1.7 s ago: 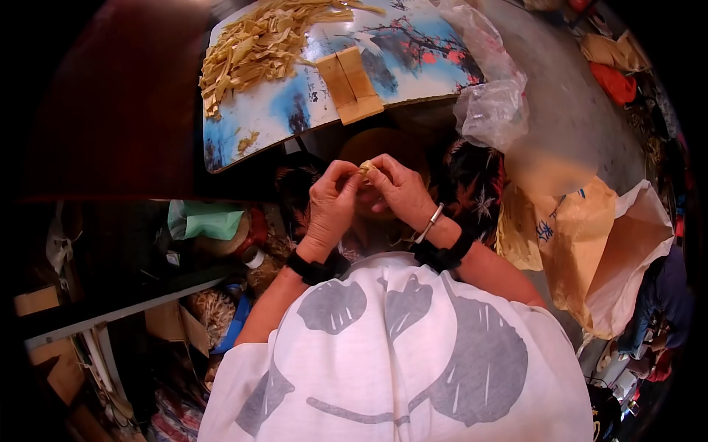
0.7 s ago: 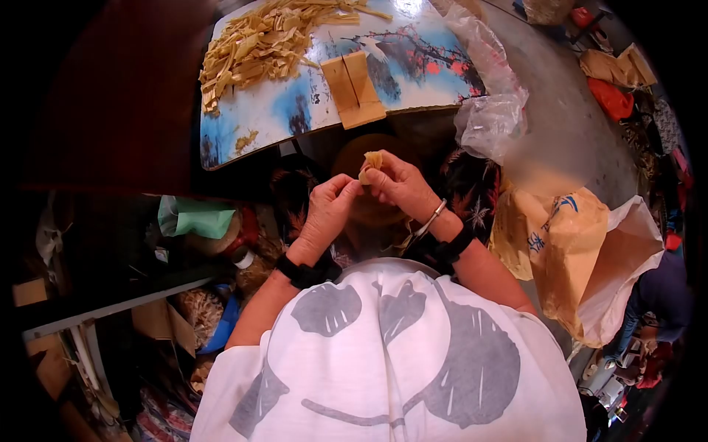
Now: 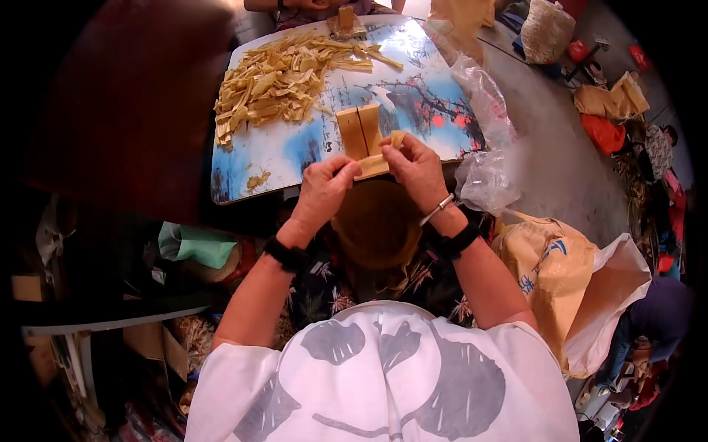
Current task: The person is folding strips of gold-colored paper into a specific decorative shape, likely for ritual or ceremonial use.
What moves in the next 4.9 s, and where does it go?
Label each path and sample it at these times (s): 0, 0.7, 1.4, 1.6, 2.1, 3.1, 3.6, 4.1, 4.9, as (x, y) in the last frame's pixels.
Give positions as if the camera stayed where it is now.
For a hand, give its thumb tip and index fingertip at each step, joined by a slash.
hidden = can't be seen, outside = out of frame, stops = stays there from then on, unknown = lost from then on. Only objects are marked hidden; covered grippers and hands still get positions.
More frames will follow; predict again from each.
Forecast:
short golden strip: (373, 165) (352, 145) (359, 226) (372, 218) (380, 246) (362, 247) (349, 217) (378, 216) (368, 159)
left hand: (356, 166)/(358, 173) (354, 148)/(354, 141) (356, 212)/(366, 211) (370, 228)/(375, 225) (375, 247)/(383, 240) (349, 244)/(349, 237) (328, 220)/(332, 213) (375, 239)/(380, 237) (350, 158)/(350, 164)
right hand: (384, 147)/(384, 151) (377, 156)/(382, 156) (374, 223)/(381, 211) (372, 224)/(368, 213) (383, 255)/(381, 246) (369, 237)/(360, 241) (372, 230)/(379, 233) (372, 219)/(372, 215) (387, 146)/(386, 152)

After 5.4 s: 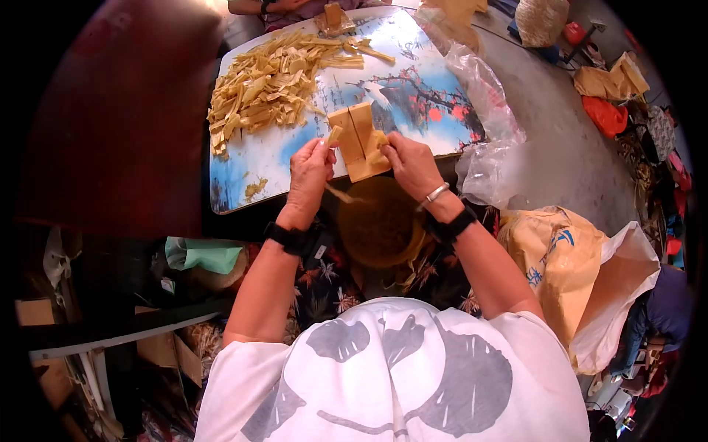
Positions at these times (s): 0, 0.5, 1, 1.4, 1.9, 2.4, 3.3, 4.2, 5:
short golden strip: (333, 139) (383, 241) (380, 251) (381, 247) (378, 242) (369, 236) (379, 221) (359, 127) (382, 227)
left hand: (328, 144)/(338, 146) (368, 222)/(376, 230) (374, 244)/(378, 238) (372, 245)/(377, 237) (370, 242)/(378, 228) (359, 229)/(359, 228) (374, 240)/(381, 241) (345, 130)/(343, 132) (354, 218)/(358, 221)
right hand: (383, 148)/(389, 148) (377, 218)/(378, 214) (384, 249)/(385, 245) (382, 230)/(384, 233) (382, 236)/(380, 230) (379, 243)/(375, 241) (380, 231)/(389, 219) (372, 121)/(376, 121) (385, 204)/(382, 203)

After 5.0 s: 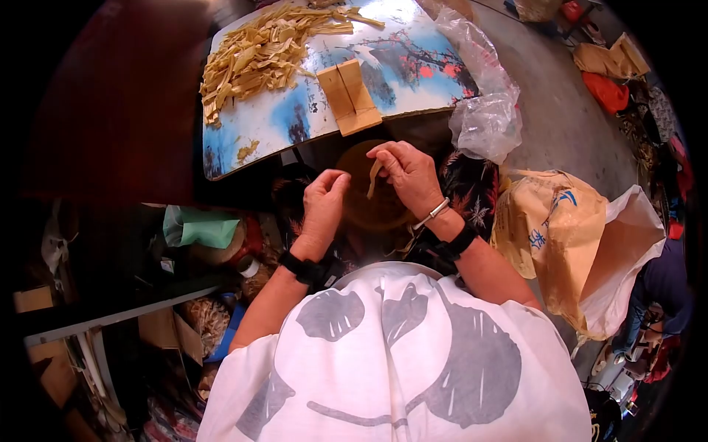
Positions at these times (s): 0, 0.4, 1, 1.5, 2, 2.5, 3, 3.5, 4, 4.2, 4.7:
short golden strip: (374, 177) (358, 212) hidden hidden hidden hidden hidden hidden hidden hidden hidden
long golden strip: hidden hidden hidden hidden hidden hidden (466, 152) (389, 152) (378, 213) (390, 206) (353, 158)
left hand: (346, 172)/(351, 176) (359, 197)/(362, 190) (281, 125)/(281, 118) (288, 130)/(287, 121) (289, 129)/(288, 121) (291, 134)/(295, 126) (428, 130)/(461, 141) (427, 142)/(441, 108) (373, 150)/(391, 117) (390, 174)/(413, 167) (349, 188)/(351, 162)
right hand: (376, 153)/(373, 153) (374, 228)/(371, 210) (490, 238)/(489, 237) (468, 226)/(468, 225) (471, 205)/(472, 206) (517, 220)/(518, 221) (474, 265)/(469, 261) (508, 247)/(507, 249) (490, 234)/(490, 228) (481, 184)/(470, 183) (437, 106)/(419, 113)

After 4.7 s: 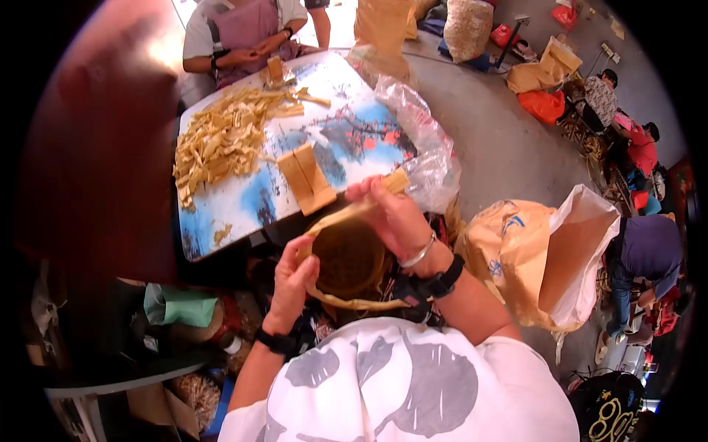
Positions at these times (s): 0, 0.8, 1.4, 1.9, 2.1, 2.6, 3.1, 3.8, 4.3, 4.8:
long golden strip: (315, 234) (349, 247) (332, 266) (333, 257) (324, 259) (311, 253) (331, 262) (327, 255) (316, 282) (329, 248)
left hand: (316, 260)/(314, 237) (331, 277)/(333, 274) (324, 261)/(326, 255) (328, 259)/(327, 260) (314, 257)/(315, 258) (316, 258)/(318, 248) (328, 265)/(333, 262) (322, 266)/(326, 272) (301, 224)/(304, 229) (280, 172)/(283, 177)
right hand: (377, 179)/(364, 188) (330, 278)/(332, 267) (333, 259)/(334, 264) (337, 245)/(328, 251) (331, 254)/(332, 259) (330, 262)/(332, 255) (327, 245)/(329, 250) (326, 253)/(330, 251) (320, 189)/(322, 200) (318, 166)/(323, 165)

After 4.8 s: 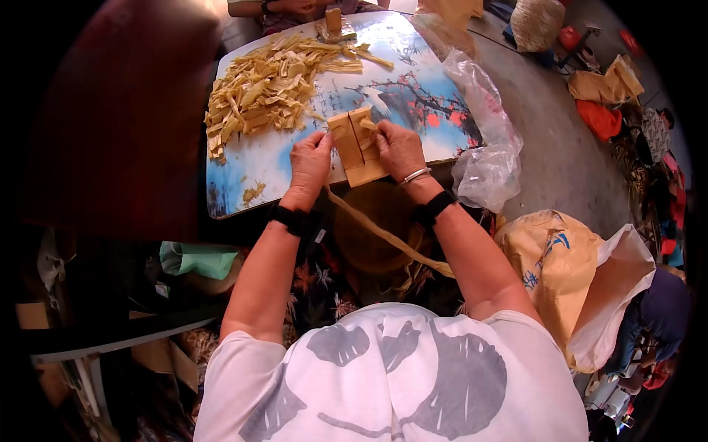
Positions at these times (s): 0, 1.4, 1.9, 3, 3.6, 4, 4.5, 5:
long golden strip: (371, 227) (376, 259) (363, 257) (371, 233) (376, 237) (363, 239) (369, 234) (382, 220)
left hand: (329, 134)/(331, 140) (373, 258)/(380, 239) (362, 249)/(364, 242) (373, 245)/(378, 238) (365, 251)/(370, 260) (355, 247)/(360, 256) (346, 177)/(355, 188) (332, 137)/(337, 144)
right hand: (375, 134)/(380, 135) (377, 235)/(375, 237) (368, 249)/(361, 257) (371, 235)/(371, 226) (366, 245)/(366, 245) (365, 237)/(365, 235) (369, 147)/(368, 157) (375, 132)/(383, 132)

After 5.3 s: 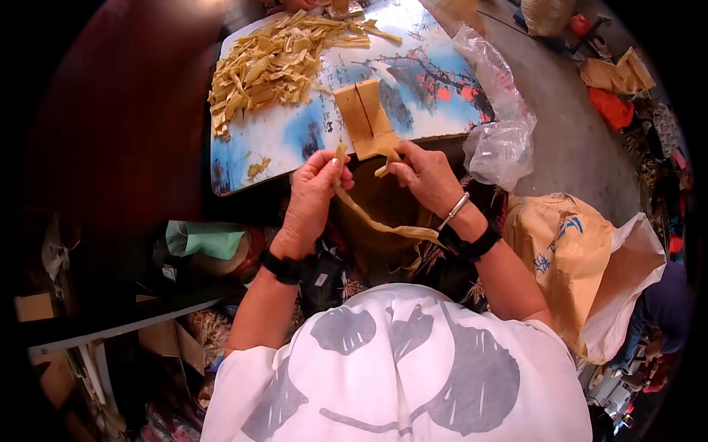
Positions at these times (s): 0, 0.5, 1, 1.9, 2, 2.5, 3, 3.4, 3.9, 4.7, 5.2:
long golden strip: (374, 224) (435, 247) (389, 230) (375, 216) (377, 221) (366, 212) (388, 201) (368, 204) (377, 184) (378, 227) (364, 208)
left hand: (338, 158)/(348, 160) (372, 224)/(382, 232) (380, 224)/(389, 215) (371, 221)/(371, 219) (366, 219)/(366, 216) (362, 208)/(369, 198) (378, 215)/(388, 217) (359, 210)/(365, 216) (346, 112)/(348, 120) (323, 154)/(333, 154) (218, 154)/(224, 152)
right hand: (386, 166)/(393, 158) (368, 253)/(365, 248) (392, 212)/(391, 218) (380, 221)/(377, 218) (385, 230)/(384, 225) (383, 232)/(387, 229) (382, 208)/(385, 199) (374, 195)/(377, 193) (377, 96)/(382, 103) (397, 158)/(398, 156) (438, 237)/(437, 226)

